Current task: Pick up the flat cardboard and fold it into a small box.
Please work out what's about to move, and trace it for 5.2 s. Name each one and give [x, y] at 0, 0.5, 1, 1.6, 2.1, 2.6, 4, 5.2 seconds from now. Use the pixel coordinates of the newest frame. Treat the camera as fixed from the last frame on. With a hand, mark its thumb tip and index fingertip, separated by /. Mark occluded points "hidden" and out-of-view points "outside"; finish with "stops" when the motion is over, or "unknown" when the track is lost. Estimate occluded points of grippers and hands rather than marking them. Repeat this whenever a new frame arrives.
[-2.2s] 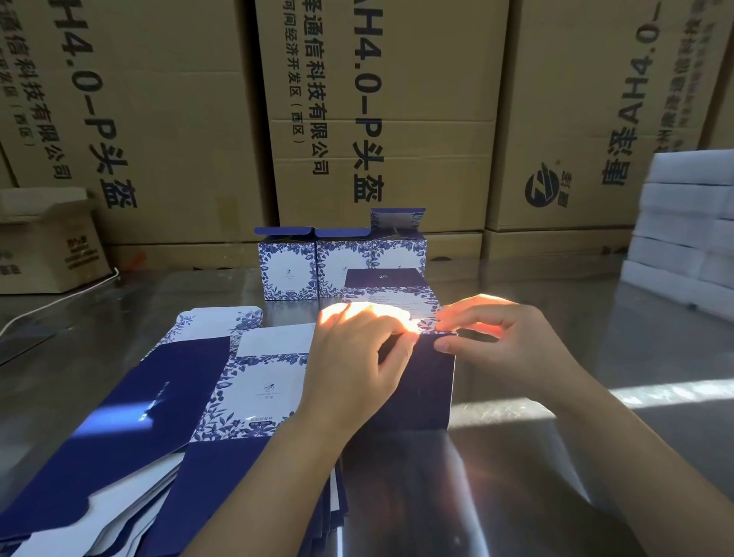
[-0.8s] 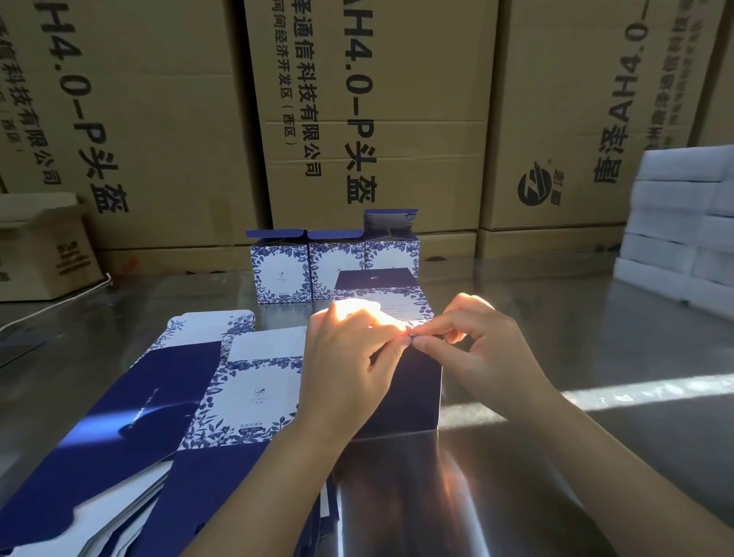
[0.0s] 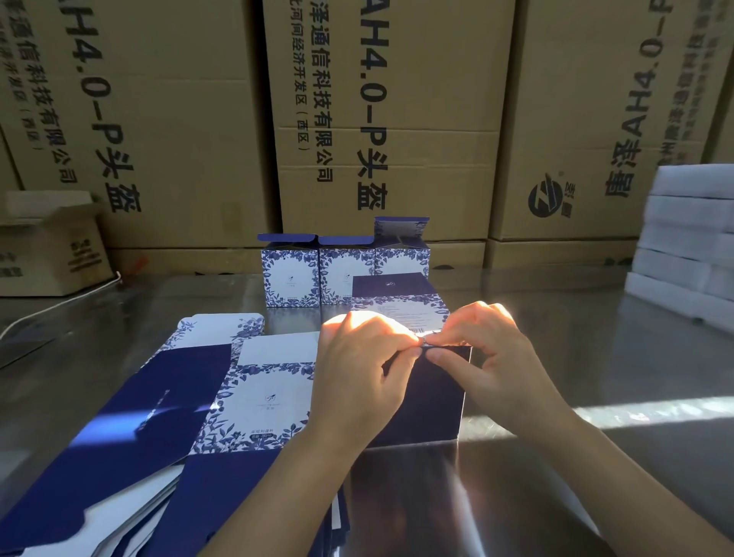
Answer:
blue and white floral cardboard box: [404, 365] [413, 359] [416, 354] [413, 356] [410, 356] [416, 354] [425, 336] [418, 335]
left hand: [414, 342]/[419, 346] [414, 347]/[402, 305] [418, 383]/[393, 316] [409, 372]/[385, 324] [402, 368]/[382, 321] [417, 364]/[387, 308] [346, 318]/[354, 302] [370, 321]/[360, 308]
right hand: [427, 351]/[425, 345] [450, 340]/[443, 335] [424, 389]/[432, 319] [416, 370]/[439, 317] [410, 363]/[438, 320] [434, 343]/[444, 306] [480, 332]/[478, 328] [505, 306]/[467, 317]

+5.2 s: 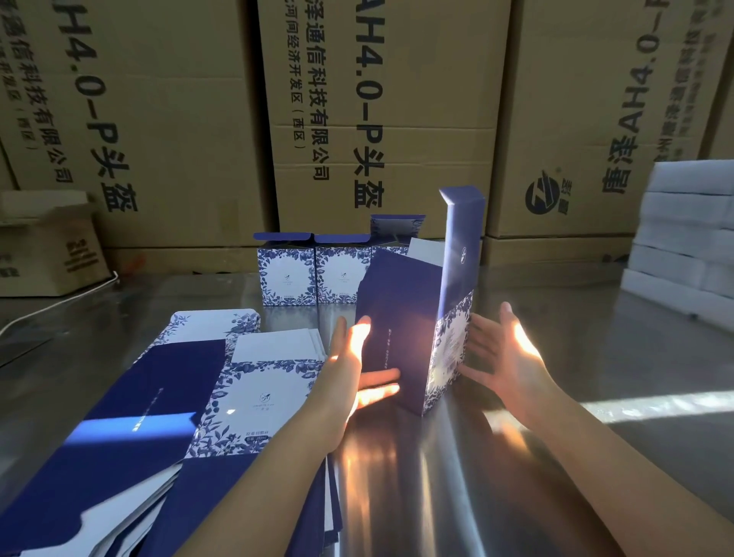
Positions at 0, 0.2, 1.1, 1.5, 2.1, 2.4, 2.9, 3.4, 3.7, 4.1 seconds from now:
blue and white floral cardboard box: [413, 333] [413, 333] [394, 344] [414, 349] [419, 355] [418, 357] [425, 351] stops
left hand: [364, 319]/[355, 306] [371, 326]/[346, 315] [395, 340]/[350, 285] [391, 324]/[363, 268] [403, 341]/[394, 289] [392, 337]/[389, 313] [395, 328]/[393, 322] [404, 331]/[397, 338] [402, 329]/[397, 335] [408, 332]/[399, 336]
right hand: [499, 303]/[462, 314] [487, 304]/[454, 309] [429, 345]/[423, 303] [421, 339]/[433, 277] [431, 343]/[418, 312] [421, 336]/[419, 322] [433, 330]/[427, 318] [427, 326]/[414, 331] [426, 329]/[423, 329] [430, 331]/[424, 336]

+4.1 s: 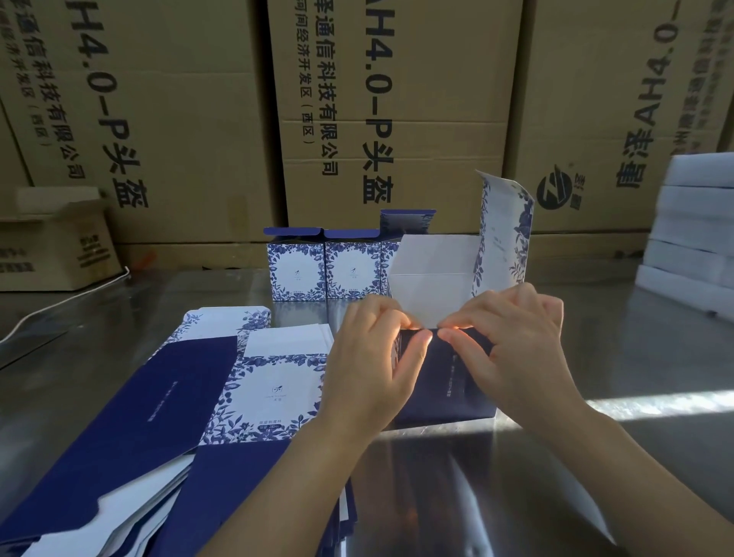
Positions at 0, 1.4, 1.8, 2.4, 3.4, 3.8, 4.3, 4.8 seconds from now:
blue and white floral cardboard box: [445, 347] [437, 343] [437, 343] [438, 343] [479, 372] [473, 366] [452, 364] [413, 362]
left hand: [423, 326]/[413, 330] [399, 321]/[402, 318] [398, 323]/[398, 318] [397, 323]/[399, 321] [368, 307]/[383, 275] [387, 332]/[421, 307] [420, 332]/[429, 328] [423, 323]/[421, 321]
right hand: [445, 325]/[439, 330] [483, 317]/[470, 323] [484, 313]/[468, 324] [510, 313]/[483, 312] [530, 289]/[511, 310] [505, 294]/[481, 285] [566, 275]/[545, 271] [452, 329]/[434, 324]

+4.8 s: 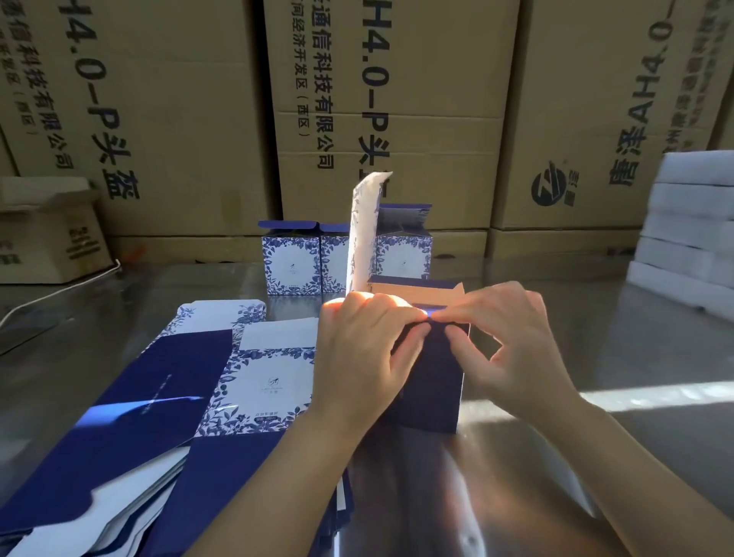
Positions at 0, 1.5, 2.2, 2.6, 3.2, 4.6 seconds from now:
blue and white floral cardboard box: [411, 354] [432, 350] [412, 347] [413, 347] [418, 346] [415, 351]
left hand: [421, 315]/[418, 313] [391, 313]/[393, 314] [374, 313]/[352, 272] [365, 294]/[354, 263] [363, 308]/[394, 299] [375, 303]/[364, 266]
right hand: [450, 321]/[432, 317] [448, 318]/[441, 320] [453, 316]/[446, 317] [462, 299]/[474, 266] [486, 303]/[472, 276] [456, 313]/[457, 298]

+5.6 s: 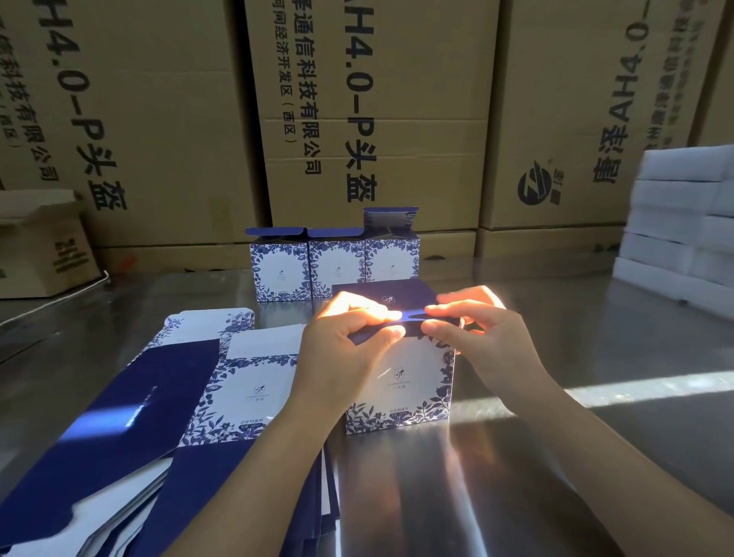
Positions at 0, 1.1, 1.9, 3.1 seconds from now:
blue and white floral cardboard box: [396, 361] [396, 357] [397, 351] [455, 272]
left hand: [398, 325]/[401, 317] [387, 317]/[392, 318] [361, 322]/[369, 314] [407, 249]/[410, 238]
right hand: [420, 323]/[426, 312] [418, 323]/[418, 314] [439, 316]/[439, 311] [499, 248]/[499, 239]

